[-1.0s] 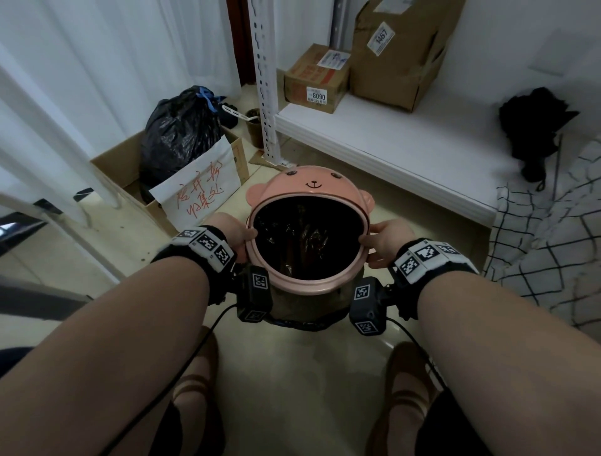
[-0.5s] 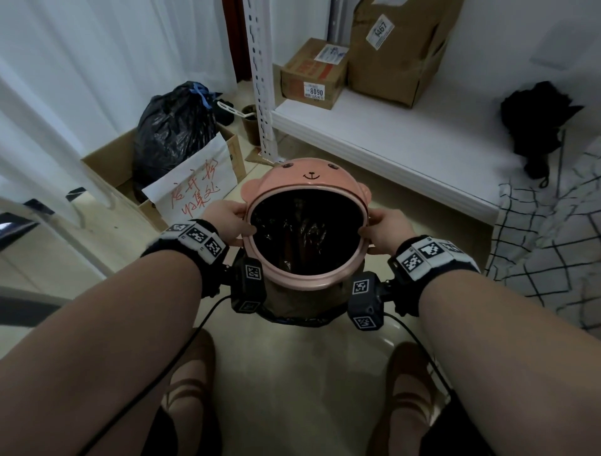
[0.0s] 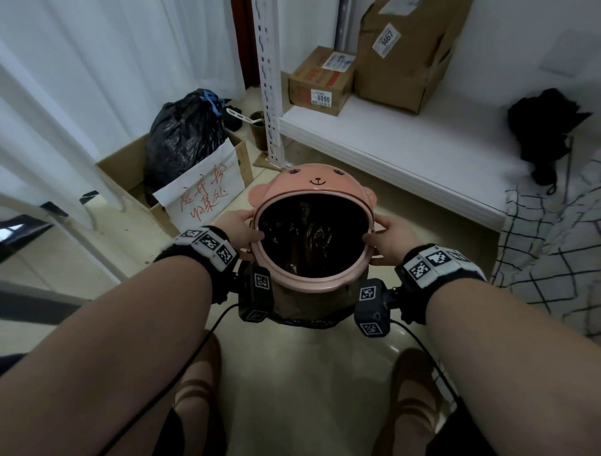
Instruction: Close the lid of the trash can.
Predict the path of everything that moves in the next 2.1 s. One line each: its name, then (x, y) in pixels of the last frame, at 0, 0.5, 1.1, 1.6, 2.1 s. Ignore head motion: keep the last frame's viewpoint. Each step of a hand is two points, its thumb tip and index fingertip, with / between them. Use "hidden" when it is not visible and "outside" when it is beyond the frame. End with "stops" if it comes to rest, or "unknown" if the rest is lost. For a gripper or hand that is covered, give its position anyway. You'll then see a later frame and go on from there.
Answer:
pink bear-lid trash can: (312, 244) (313, 245) (311, 243) (315, 249) (293, 218)
left hand: (265, 238)/(266, 222) (264, 257)/(265, 227) (245, 176)/(253, 177) (270, 199)/(267, 224) (245, 221)/(249, 217)
right hand: (363, 242)/(363, 219) (362, 259)/(364, 234) (379, 176)/(363, 179) (372, 189)/(364, 212) (344, 222)/(349, 203)

